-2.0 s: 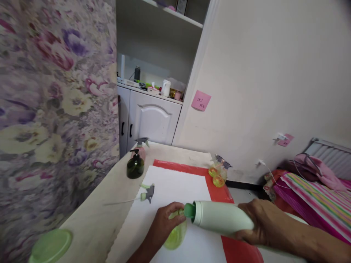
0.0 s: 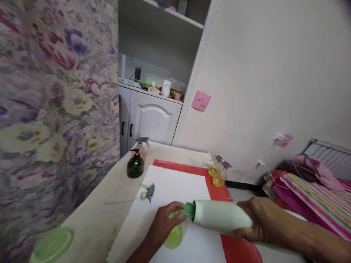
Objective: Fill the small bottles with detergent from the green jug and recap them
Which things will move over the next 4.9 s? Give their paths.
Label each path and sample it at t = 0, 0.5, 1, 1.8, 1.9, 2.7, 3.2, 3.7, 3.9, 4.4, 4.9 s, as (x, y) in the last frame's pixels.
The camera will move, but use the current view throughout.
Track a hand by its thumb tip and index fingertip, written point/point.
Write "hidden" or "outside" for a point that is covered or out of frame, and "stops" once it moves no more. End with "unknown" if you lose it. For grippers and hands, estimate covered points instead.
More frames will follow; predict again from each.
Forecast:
pale green detergent jug: (232, 219) (232, 219) (233, 219) (233, 220) (233, 220) (233, 220) (233, 219) (233, 219) (233, 219) (233, 220) (231, 228)
right hand: (237, 234)/(242, 228) (238, 234)/(243, 228) (239, 233)/(243, 228) (239, 234)/(242, 227) (239, 233)/(243, 227) (239, 233)/(243, 227) (240, 235)/(244, 229) (240, 233)/(243, 227) (239, 232)/(244, 227) (240, 233)/(244, 228) (237, 239)/(241, 236)

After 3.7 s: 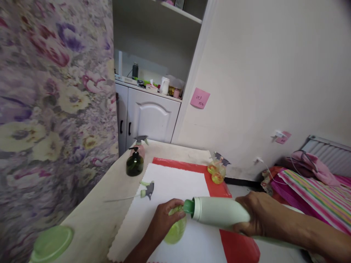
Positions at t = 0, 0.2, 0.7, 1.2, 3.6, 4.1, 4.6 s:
pale green detergent jug: (231, 215) (231, 215) (231, 215) (229, 223) (188, 179) stops
grey and green spray trigger head with tube: (147, 190) (147, 190) (147, 190) (147, 190) (147, 189) (153, 187) (169, 181)
left hand: (184, 214)/(186, 208) (184, 213)/(185, 207) (184, 213)/(185, 207) (183, 213)/(184, 208) (140, 197)/(145, 190) (148, 193)/(150, 186) (173, 193)/(164, 182)
right hand: (237, 228)/(240, 222) (237, 227)/(241, 222) (237, 228)/(241, 223) (235, 233)/(238, 230) unknown

